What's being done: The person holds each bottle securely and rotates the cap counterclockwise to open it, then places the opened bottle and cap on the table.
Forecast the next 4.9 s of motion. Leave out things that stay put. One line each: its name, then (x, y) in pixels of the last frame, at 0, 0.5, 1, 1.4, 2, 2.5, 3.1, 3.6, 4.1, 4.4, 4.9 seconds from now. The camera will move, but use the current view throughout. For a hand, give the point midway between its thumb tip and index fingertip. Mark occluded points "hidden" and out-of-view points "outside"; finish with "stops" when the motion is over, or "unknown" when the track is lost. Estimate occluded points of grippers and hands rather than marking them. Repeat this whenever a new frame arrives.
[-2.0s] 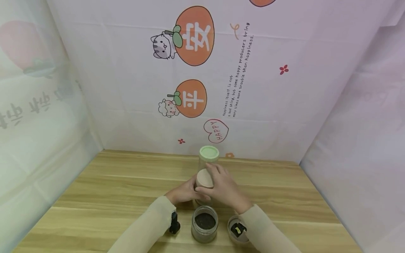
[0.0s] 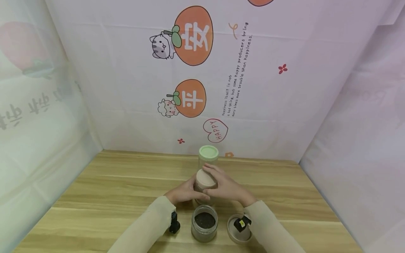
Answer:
beige jar lid: (206, 179) (206, 178) (206, 178) (206, 178) (207, 178) (207, 179) (206, 178) (206, 178) (206, 178) (206, 175) (208, 169)
right hand: (207, 179) (206, 175) (207, 176) (207, 176) (209, 177) (210, 176) (204, 174) (204, 175) (205, 175) (205, 172) (208, 167)

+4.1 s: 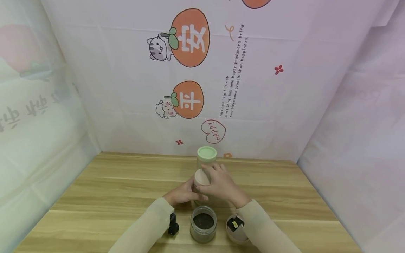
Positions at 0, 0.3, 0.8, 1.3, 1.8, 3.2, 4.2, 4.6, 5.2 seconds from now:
beige jar lid: (204, 179) (204, 175) (206, 169) (213, 167) (221, 168) (231, 188) (232, 197) stops
left hand: (211, 184) (210, 184) (210, 184) (209, 185) (210, 186) (209, 186) (209, 186) (209, 186) (203, 176)
right hand: (203, 176) (203, 173) (206, 168) (213, 164) (222, 166) (236, 184) (237, 194) stops

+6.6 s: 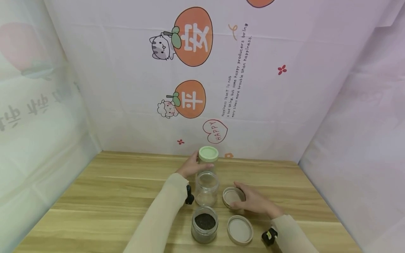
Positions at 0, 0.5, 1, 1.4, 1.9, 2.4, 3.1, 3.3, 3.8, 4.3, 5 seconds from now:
right hand: (237, 192) (234, 168) (218, 151) (210, 149) stops

